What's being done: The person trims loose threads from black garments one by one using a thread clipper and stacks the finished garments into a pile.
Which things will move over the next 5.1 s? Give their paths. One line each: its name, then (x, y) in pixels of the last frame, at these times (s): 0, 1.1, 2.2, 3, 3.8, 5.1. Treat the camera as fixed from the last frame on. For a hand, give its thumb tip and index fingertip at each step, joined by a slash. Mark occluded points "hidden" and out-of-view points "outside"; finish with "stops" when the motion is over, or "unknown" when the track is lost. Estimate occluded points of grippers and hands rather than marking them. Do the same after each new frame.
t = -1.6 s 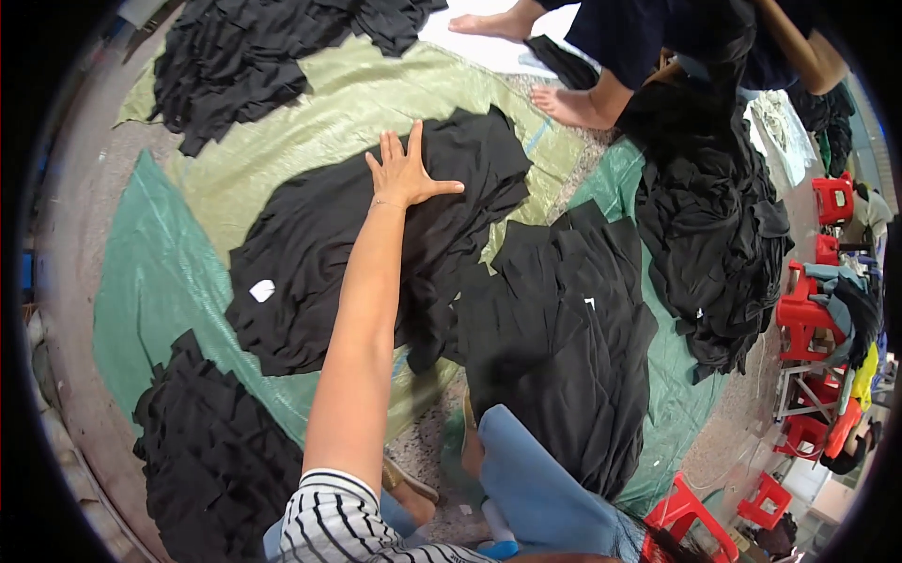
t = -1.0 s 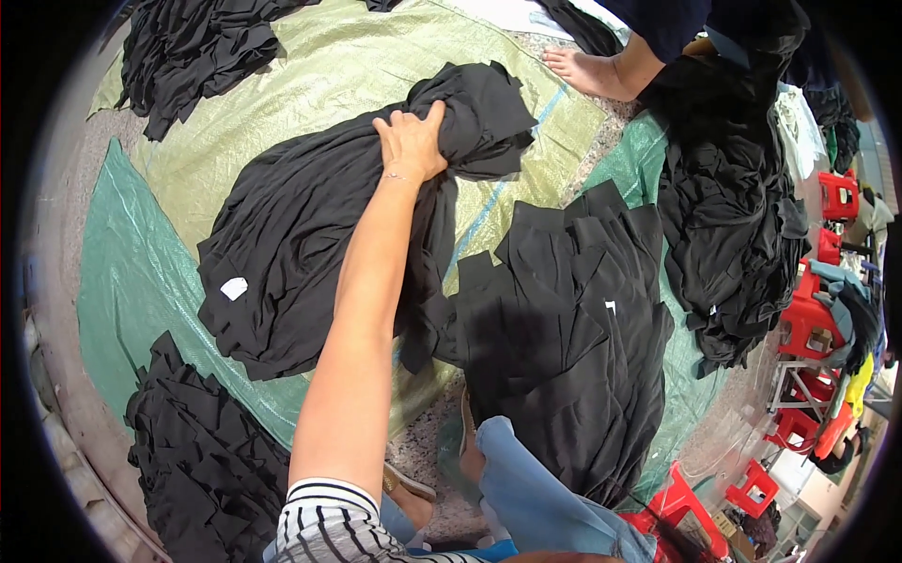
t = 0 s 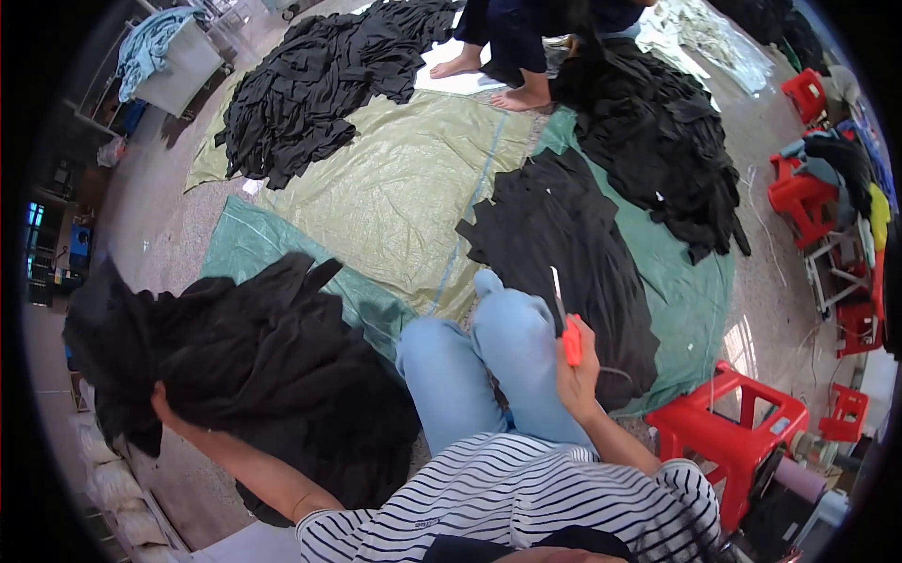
red-handled thread clipper: (569, 335) (586, 275) (649, 210) (614, 328) (579, 417) (584, 388)
bundle of black garments: (225, 359) (492, 372) (508, 453) stops
black buttoned shirt: hidden hidden (437, 375) (452, 383) (456, 360) (468, 360)
left hand: (156, 384)/(162, 360) (455, 392)/(453, 387) (256, 434)/(247, 407) (442, 424)/(440, 419) (492, 378)/(489, 367) (496, 334)/(493, 323)
right hand: (562, 342)/(573, 319) (574, 296)/(583, 275) (621, 248)/(621, 211) (607, 345)/(612, 315) (575, 431)/(595, 422) (578, 401)/(598, 393)

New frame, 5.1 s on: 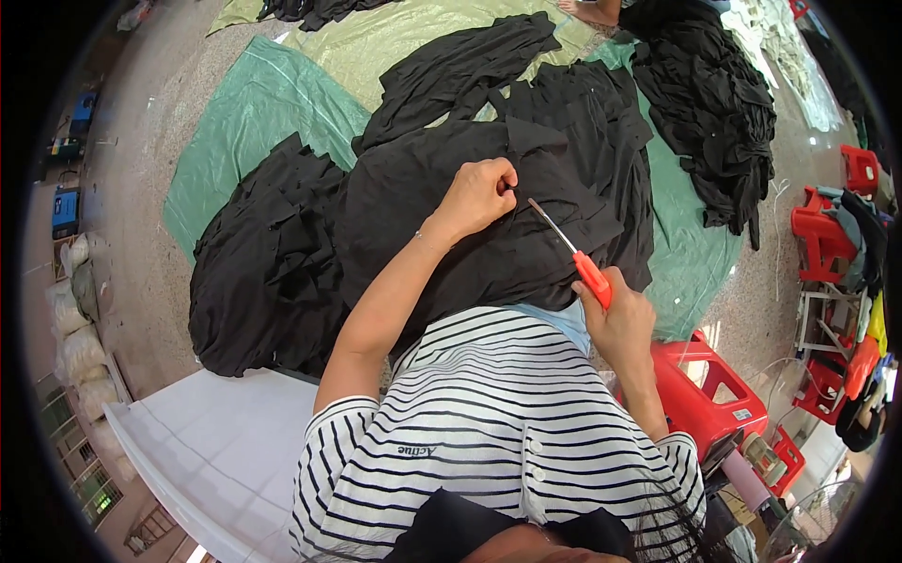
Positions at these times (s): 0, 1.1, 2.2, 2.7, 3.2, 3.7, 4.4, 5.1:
red-handled thread clipper: (588, 273) (592, 326) (654, 292) (654, 284) (696, 320) (699, 333) (539, 231) (619, 229)
bundle of black garments: (511, 289) (511, 289) (511, 289) (511, 289) (511, 289) (511, 289) (443, 269) hidden
black buttoned shirt: (472, 211) (471, 220) (488, 206) (454, 129) outside hidden hidden hidden
left hand: (509, 192)/(510, 181) (522, 237)/(512, 235) (451, 164)/(461, 155) (449, 111)/(439, 101) unknown
right hand: (578, 284)/(599, 285) (586, 337)/(606, 336) (633, 297)/(645, 296) (639, 286)/(649, 287) (684, 315)/(689, 316) (684, 323)/(688, 325) (543, 239)/(551, 211) (598, 236)/(614, 217)

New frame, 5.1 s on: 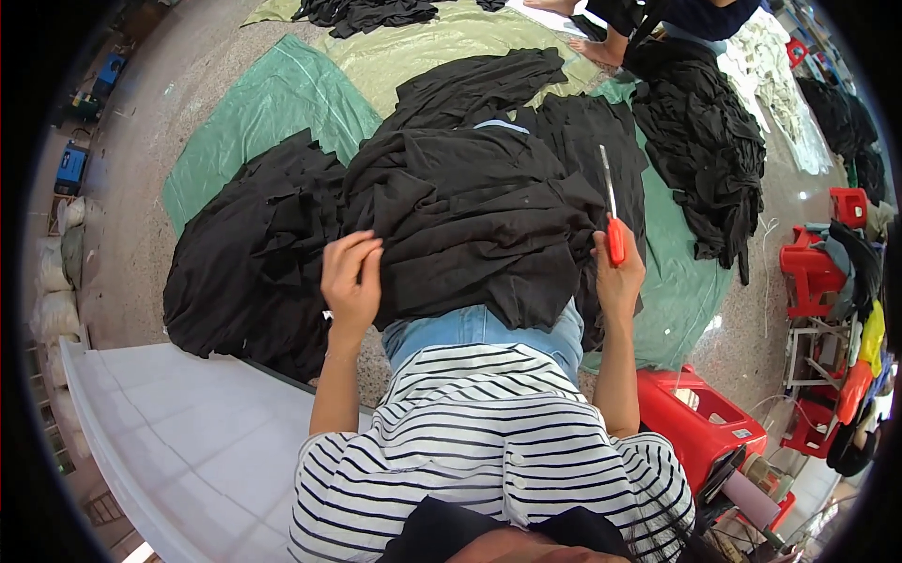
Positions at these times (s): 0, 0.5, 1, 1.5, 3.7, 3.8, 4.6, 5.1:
red-handled thread clipper: (615, 231) (564, 299) (552, 291) (564, 290) (600, 321) (602, 320) (577, 352) (569, 349)
black buttoned shirt: (472, 225) (463, 233) (453, 222) (460, 226) (459, 236) (460, 235) (466, 222) (462, 223)
left hand: (378, 249)/(376, 242) (474, 214)/(469, 209) (478, 179)/(468, 188) (478, 194)/(478, 196) (563, 229)/(590, 214) (566, 221)/(590, 205) (504, 277)/(508, 269) (505, 277)/(508, 267)
right hand: (593, 237)/(610, 220) (547, 315)/(569, 275) (536, 305)/(553, 278) (548, 298)/(567, 288) (582, 325)/(597, 323) (583, 325)/(599, 322) (563, 359)/(580, 354) (560, 357)/(580, 360)

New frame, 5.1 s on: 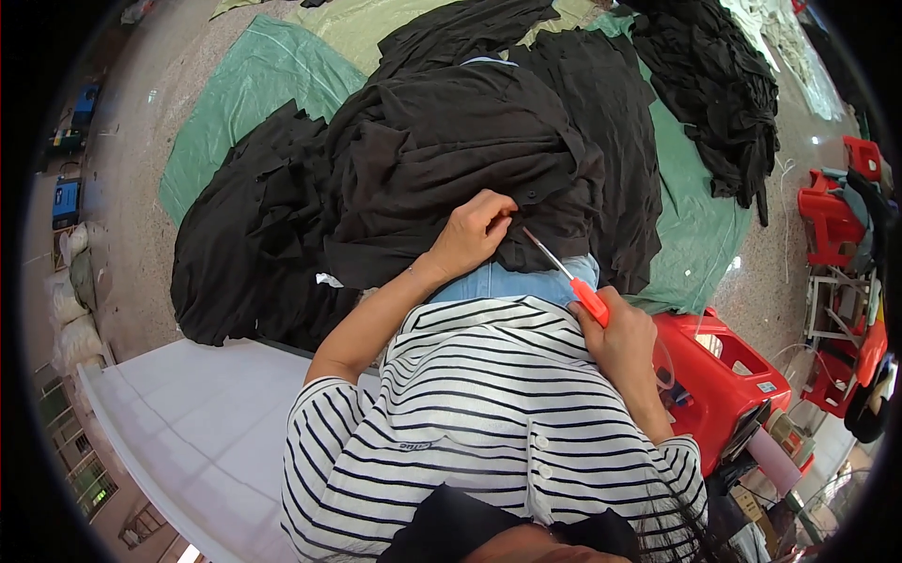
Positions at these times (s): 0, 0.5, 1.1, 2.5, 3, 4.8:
red-handled thread clipper: (585, 296) (599, 297) (582, 298) (608, 308) (634, 286) (712, 299)
black buttoned shirt: (458, 169) (456, 172) (452, 172) (462, 170) (464, 168) outside
left hand: (511, 222)/(513, 212) (510, 228)/(498, 221) (499, 227)/(499, 236) (542, 224)/(544, 212) (555, 233)/(551, 208) unknown
right hand: (575, 306)/(597, 307) (583, 304)/(602, 299) (567, 308)/(586, 306) (596, 316)/(616, 319) (617, 291)/(633, 296) (700, 289)/(707, 293)

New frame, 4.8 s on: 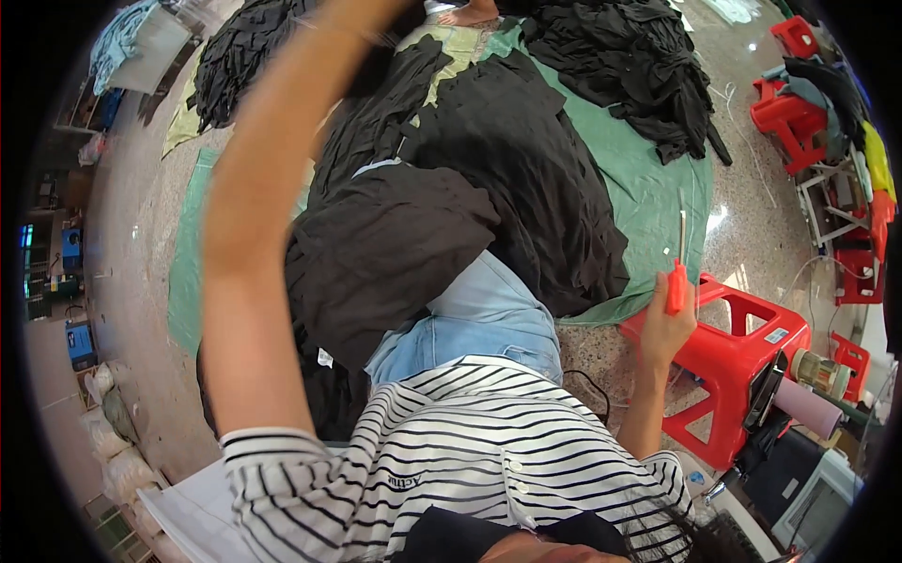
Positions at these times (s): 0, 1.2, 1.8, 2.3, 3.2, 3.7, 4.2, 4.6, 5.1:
red-handled thread clipper: (678, 279) (491, 133) (724, 112) (653, 67) (566, 244) (531, 287) (525, 287) (531, 263) (506, 257)
black buttoned shirt: hidden (401, 252) (408, 256) (363, 249) (374, 259) (382, 261) (375, 263) (384, 266) (389, 264)
right hand: (660, 274)/(672, 274) (477, 147)/(489, 126) (673, 106)/(694, 70) (611, 76)/(626, 40) (557, 262)/(568, 232) (521, 301)/(535, 285) (514, 302)/(537, 296) (519, 275)/(535, 263) (496, 270)/(521, 265)

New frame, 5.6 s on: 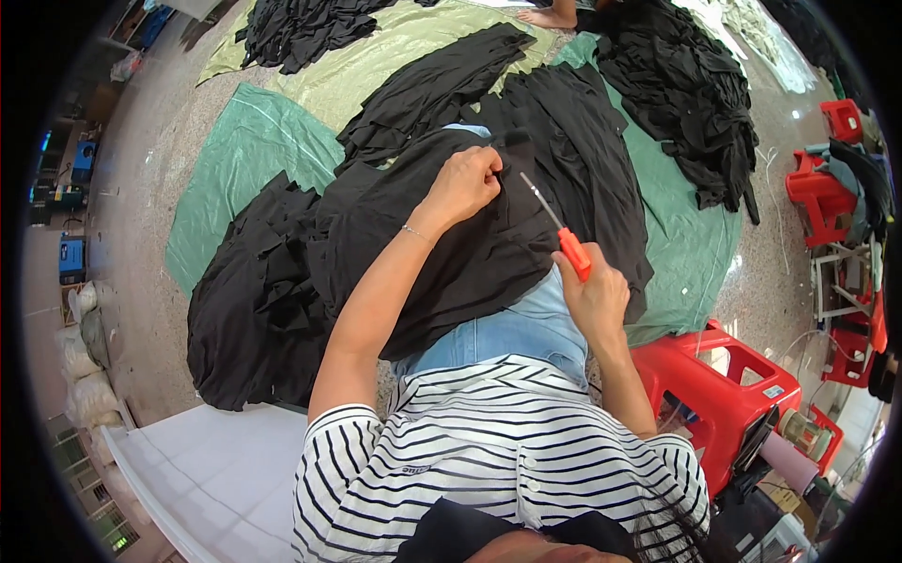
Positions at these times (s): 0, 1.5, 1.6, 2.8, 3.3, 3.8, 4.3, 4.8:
red-handled thread clipper: (571, 246) (597, 296) (604, 296) (733, 294) (706, 283) (597, 210) (496, 128) (635, 81)
bundle of black garments: (399, 298) (399, 298) (399, 298) (399, 298) (439, 235) (449, 235) (440, 241) (435, 265)
black buttoned shirt: (437, 239) (436, 228) (435, 228) (300, 33) hidden hidden hidden hidden
left hand: (492, 181)/(493, 173) (542, 196)/(537, 193) (543, 192)/(539, 189) unknown
right hand: (557, 254)/(577, 254) (579, 311)/(596, 309) (587, 304)/(603, 302) (721, 274)/(722, 269) (690, 270)/(693, 266) (583, 218)/(598, 206) (498, 166)/(500, 126) (620, 99)/(625, 80)

